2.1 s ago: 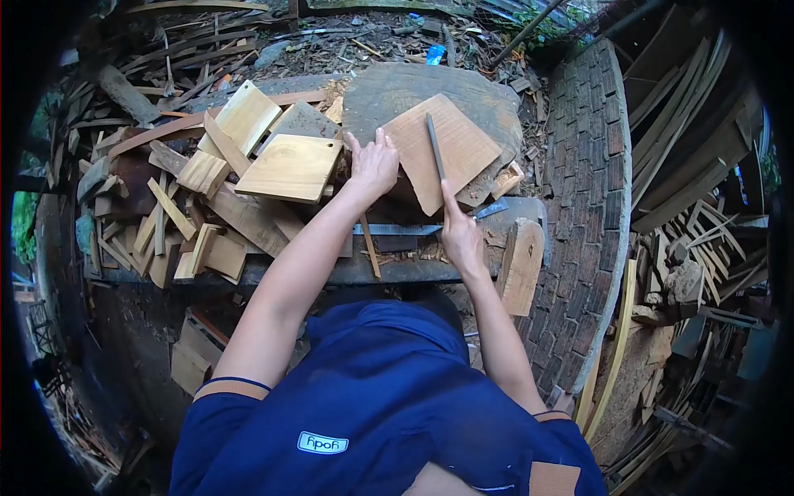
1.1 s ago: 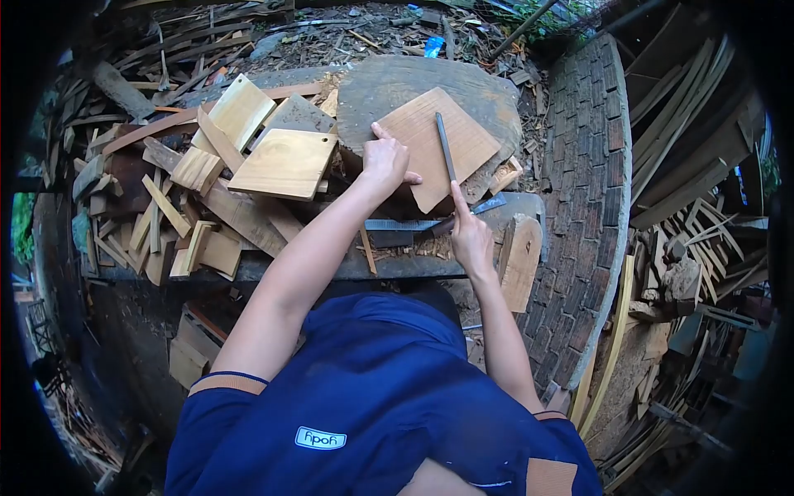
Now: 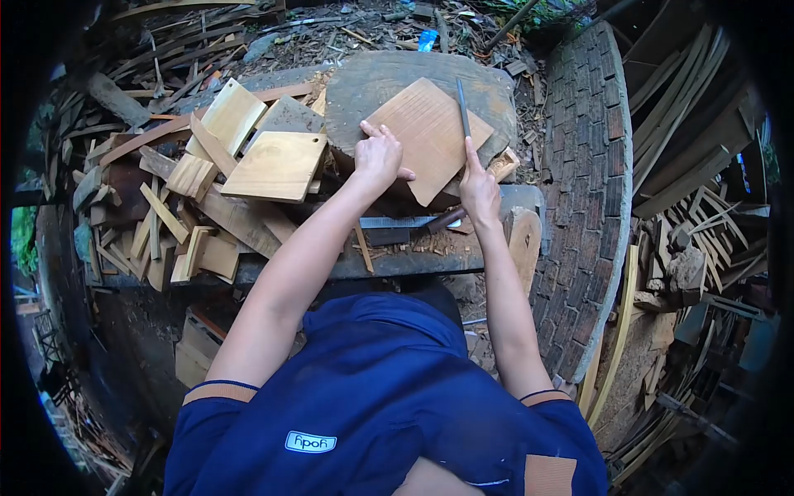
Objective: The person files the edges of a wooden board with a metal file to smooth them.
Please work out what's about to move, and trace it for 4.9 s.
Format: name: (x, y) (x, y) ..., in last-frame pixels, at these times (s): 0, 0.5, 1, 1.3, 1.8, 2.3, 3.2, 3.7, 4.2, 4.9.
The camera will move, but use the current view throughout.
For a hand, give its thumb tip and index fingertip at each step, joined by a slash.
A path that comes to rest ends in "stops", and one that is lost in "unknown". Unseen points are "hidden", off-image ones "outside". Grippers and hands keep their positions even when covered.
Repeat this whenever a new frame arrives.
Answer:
long metal file: (464, 112) (468, 110) (464, 117) (479, 99) (484, 102) (481, 107) (435, 133) (434, 135) (442, 126) (460, 118)
right hand: (471, 166)/(472, 137) (473, 166)/(474, 139) (470, 173)/(470, 146) (485, 152)/(486, 125) (488, 154)/(491, 127) (486, 157)/(488, 130) (454, 198)/(450, 167) (455, 199)/(448, 166) (459, 188)/(455, 155) (468, 175)/(468, 148)

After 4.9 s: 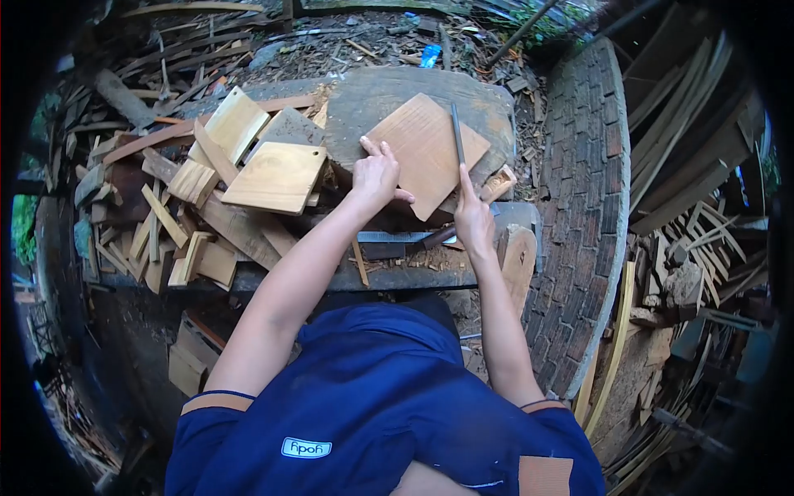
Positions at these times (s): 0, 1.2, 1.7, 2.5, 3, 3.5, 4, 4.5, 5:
square reddish-brown wooden board: (424, 153) (424, 151) (424, 152) (426, 147) (437, 137) (436, 134) (437, 167) (429, 168) (430, 168)
long metal file: (458, 136) (484, 120) (484, 125) (486, 115) (484, 90) (479, 106) (448, 159) (508, 171) (504, 160)
left hand: (408, 202)/(376, 140) (410, 203)/(378, 140) (410, 203)/(379, 141) (415, 201)/(387, 139) (437, 199)/(402, 171) (437, 199)/(404, 169) (397, 178)/(380, 161) (448, 209)/(449, 166) unknown
right hand: (463, 192)/(465, 165) (484, 176)/(489, 146) (485, 181)/(488, 148) (488, 167)/(489, 137) (492, 122)/(491, 109) (469, 140)/(482, 136) (441, 214)/(460, 199) (493, 223)/(506, 204) (485, 215)/(498, 192)

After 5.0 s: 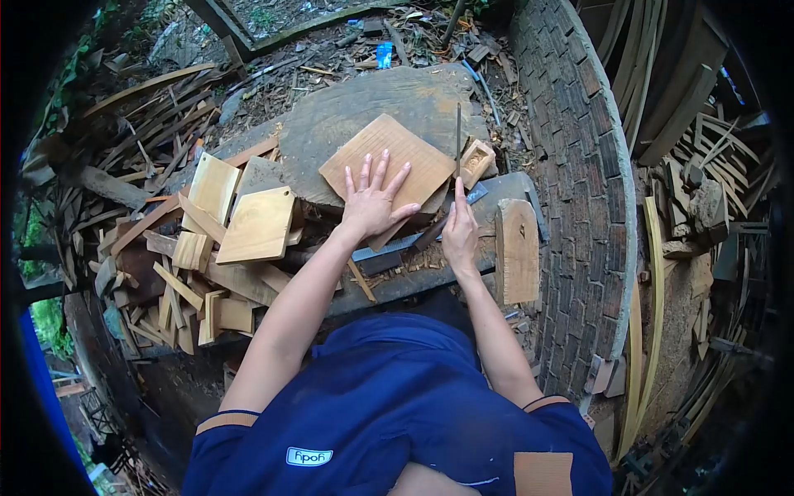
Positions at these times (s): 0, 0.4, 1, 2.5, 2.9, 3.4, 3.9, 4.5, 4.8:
long metal file: (458, 141) (471, 124) (475, 132) (388, 178) (387, 189) (396, 165) (405, 141) (409, 148) (417, 135)
right hand: (456, 205)/(462, 177) (469, 175)/(478, 153) (456, 173)/(457, 175) (423, 238)/(414, 213) (428, 246)/(415, 216) (433, 225)/(422, 194) (432, 197)/(427, 170) (437, 203)/(431, 176) (441, 194)/(437, 166)

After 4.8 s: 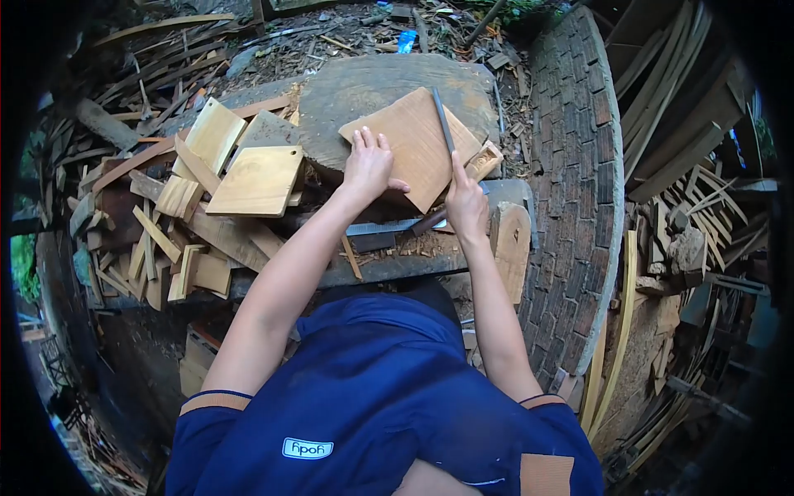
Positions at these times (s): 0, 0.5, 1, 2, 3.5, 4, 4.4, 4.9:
long metal file: (444, 122) (448, 117) (454, 114) (457, 123) (421, 128) (413, 135) (408, 140) (400, 143)
right hand: (455, 183)/(457, 155) (458, 172)/(459, 147) (462, 169)/(463, 144) (463, 176)/(467, 147) (445, 187)/(440, 157) (437, 195)/(432, 164) (432, 200)/(427, 170) (424, 206)/(418, 173)

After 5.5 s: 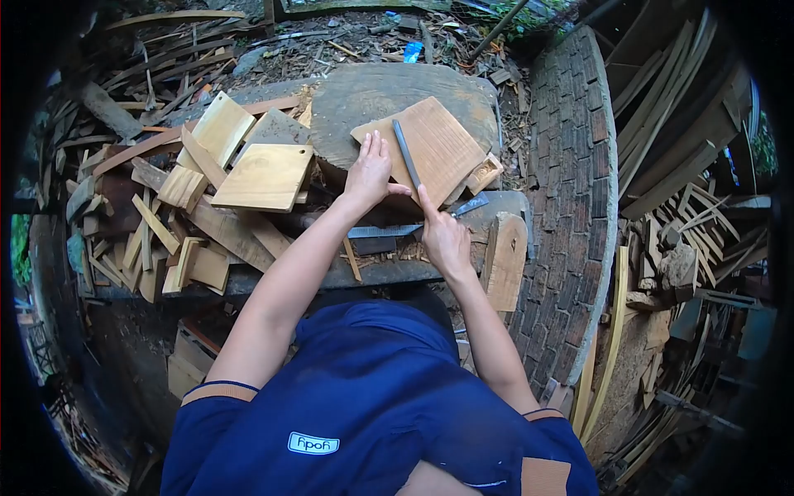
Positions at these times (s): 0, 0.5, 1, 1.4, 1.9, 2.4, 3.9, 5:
long metal file: (407, 155) (396, 158) (395, 153) (394, 147) (390, 139) (390, 130) (414, 107) (429, 98)
right hand: (432, 219)/(423, 187) (427, 219)/(415, 191) (426, 209)/(414, 181) (420, 204)/(412, 178) (412, 198)/(409, 170) (414, 186)/(410, 160) (432, 156)/(427, 132) (440, 142)/(438, 126)

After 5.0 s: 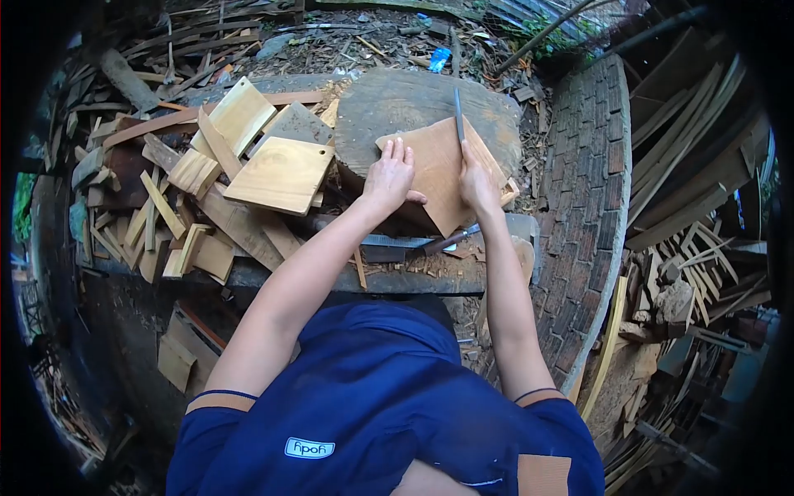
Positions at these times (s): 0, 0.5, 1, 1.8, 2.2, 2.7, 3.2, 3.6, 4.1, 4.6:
long metal file: (459, 117) (467, 113) (471, 121) (437, 157) (441, 159) (449, 157) (453, 163) (461, 153) (463, 159) (463, 162)
right hand: (464, 163)/(464, 146) (474, 156)/(474, 140) (479, 167)/(480, 149) (453, 219)/(452, 188) (455, 224)/(454, 194) (460, 220)/(460, 191) (463, 220)/(462, 194) (469, 214)/(469, 185) stops

